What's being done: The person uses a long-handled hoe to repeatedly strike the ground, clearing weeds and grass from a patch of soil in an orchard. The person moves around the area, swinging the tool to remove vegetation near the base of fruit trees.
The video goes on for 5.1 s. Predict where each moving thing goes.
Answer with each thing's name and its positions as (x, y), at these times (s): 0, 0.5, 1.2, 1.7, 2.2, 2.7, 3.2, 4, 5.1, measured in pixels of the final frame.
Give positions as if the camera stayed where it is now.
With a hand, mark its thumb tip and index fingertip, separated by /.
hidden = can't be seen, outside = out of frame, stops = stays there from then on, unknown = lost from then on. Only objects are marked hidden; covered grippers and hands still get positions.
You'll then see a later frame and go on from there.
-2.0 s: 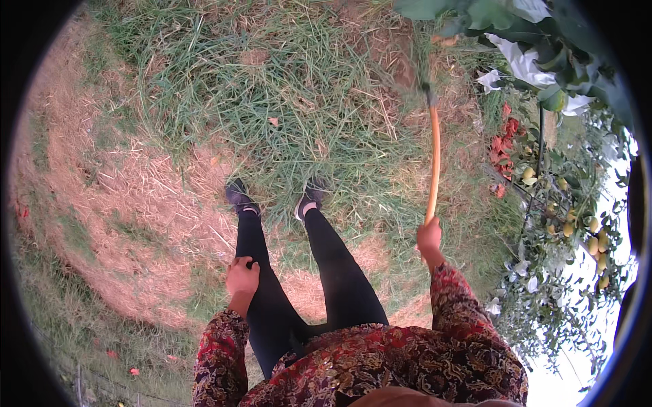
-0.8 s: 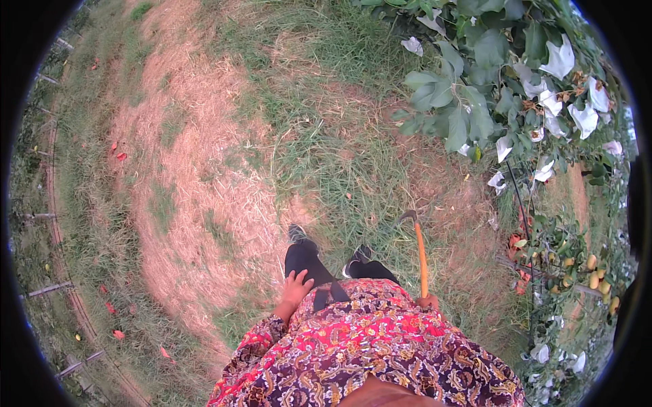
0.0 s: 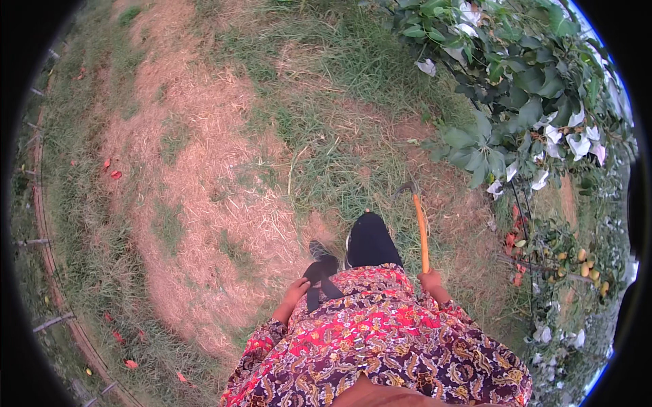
long wooden-handled sickle: (424, 234) (408, 196) (442, 129) (314, 153) (406, 102) (395, 123) (299, 126) (301, 139) (360, 84)
left hand: (311, 282)/(309, 278) (301, 243)/(301, 242) (306, 181)/(293, 171) (292, 177)/(286, 174) (291, 176)/(286, 174) (288, 174)/(284, 172) (287, 172)/(283, 172) (286, 172)/(282, 171) (291, 172)/(288, 172)
right hand: (420, 276)/(423, 276) (405, 232)/(410, 236) (431, 150)/(434, 152) (308, 168)/(311, 169) (383, 107)/(382, 109) (377, 144)/(379, 145) (299, 143)/(301, 146) (302, 156)/(306, 158) (367, 115)/(372, 115)

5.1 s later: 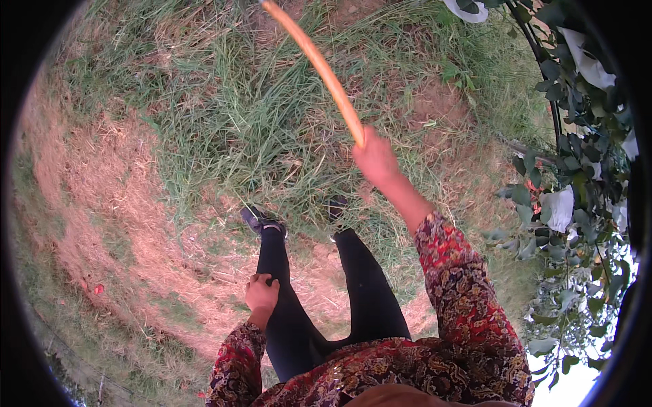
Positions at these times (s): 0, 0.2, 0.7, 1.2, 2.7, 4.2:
long wooden-handled sickle: (321, 66) (381, 49) (421, 173) (461, 178) (473, 134) (429, 293)
right hand: (359, 147)/(367, 138) (400, 126)/(410, 119) (432, 249)/(439, 242) (462, 245)/(467, 240) (443, 145)/(447, 151) (423, 324)/(427, 323)

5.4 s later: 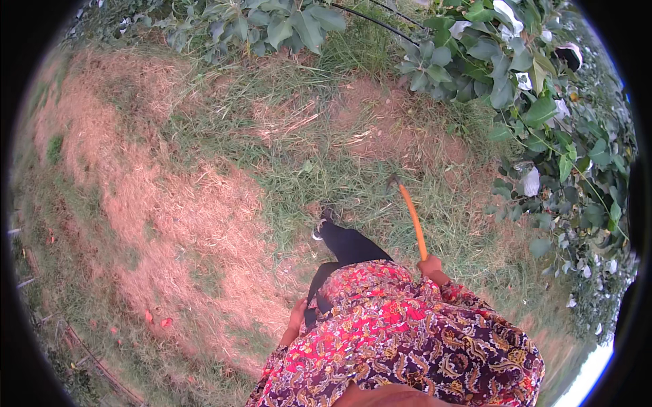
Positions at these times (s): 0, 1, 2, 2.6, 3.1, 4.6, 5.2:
long wooden-handled sickle: (417, 224) (367, 120) (334, 114) (259, 177) (316, 86) (288, 96) (252, 165)
left hand: (306, 300)/(311, 297) (283, 250)/(268, 240) (267, 251)/(256, 239) (268, 252)/(258, 240) (267, 251)/(258, 239) (253, 243)/(247, 232) (254, 246)/(248, 235)
right hand: (420, 262)/(426, 259) (368, 148)/(372, 149) (323, 138)/(326, 140) (269, 204)/(273, 203) (307, 98)/(310, 100) (281, 124)/(284, 124) (254, 191)/(259, 192)

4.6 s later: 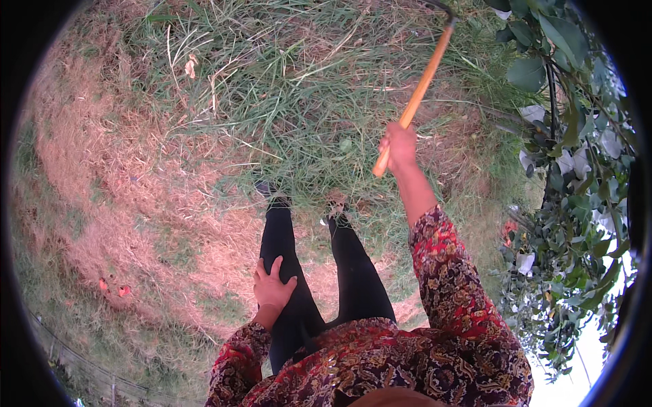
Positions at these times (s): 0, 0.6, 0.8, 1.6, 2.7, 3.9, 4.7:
long wooden-handled sickle: (420, 92) (302, 155) (381, 68) (403, 122) (410, 42) (426, 203) (464, 171)
right hand: (387, 125)/(392, 128) (304, 207)/(308, 206) (364, 119)/(372, 118) (413, 197)/(421, 192) (411, 104)/(421, 100) (416, 254)/(422, 250) (440, 202)/(443, 204)

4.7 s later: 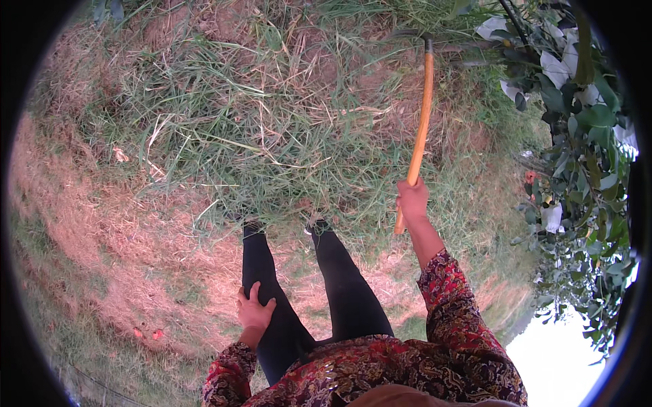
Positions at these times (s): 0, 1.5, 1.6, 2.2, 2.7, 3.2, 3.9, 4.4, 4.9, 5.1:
long wooden-handled sickle: (423, 129) (271, 165) (362, 101) (228, 202) (311, 40) (417, 274) (448, 122) (397, 174) (385, 100) (451, 241)
left hand: (273, 302)/(257, 284) (274, 302)/(257, 283) (274, 302)/(257, 284) (273, 301)/(257, 283) (273, 301)/(257, 283) (272, 290)/(251, 273) (289, 300)/(268, 285) (294, 302)/(272, 286) (288, 303)/(267, 286) (282, 301)/(261, 283)
right hand: (404, 178)/(410, 179) (317, 232)/(319, 224) (356, 169)/(360, 169) (274, 248)/(278, 240) (354, 113)/(364, 103) (444, 312)/(446, 307) (462, 185)/(466, 177) (438, 241)/(444, 232) (422, 173)/(429, 163) (462, 280)/(465, 277)

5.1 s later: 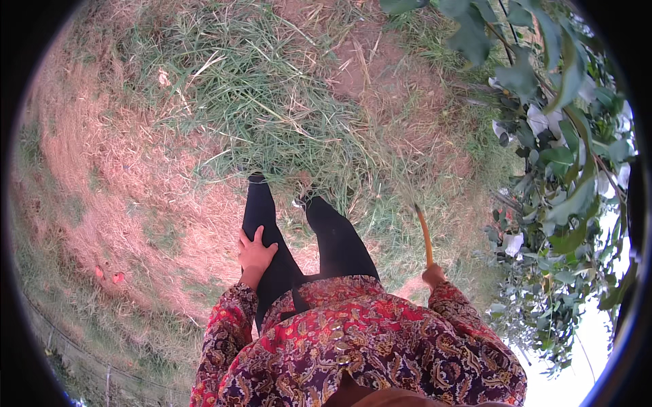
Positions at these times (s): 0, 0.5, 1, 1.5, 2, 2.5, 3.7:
long wooden-handled sickle: (426, 236) (422, 259) (406, 256) (417, 240) (392, 200) (384, 143) (261, 1)
left hand: (277, 247)/(261, 227) (272, 243)/(262, 223) (235, 235)/(232, 227) (205, 200)/(204, 193) (168, 240)/(167, 234) (195, 283)/(196, 279) (87, 184)/(92, 177)
right hand: (429, 271)/(431, 270) (412, 301)/(414, 300) (398, 290)/(399, 288) (398, 276)/(397, 273) (385, 250)/(390, 250) (382, 206)/(389, 207) (266, 56)/(272, 63)

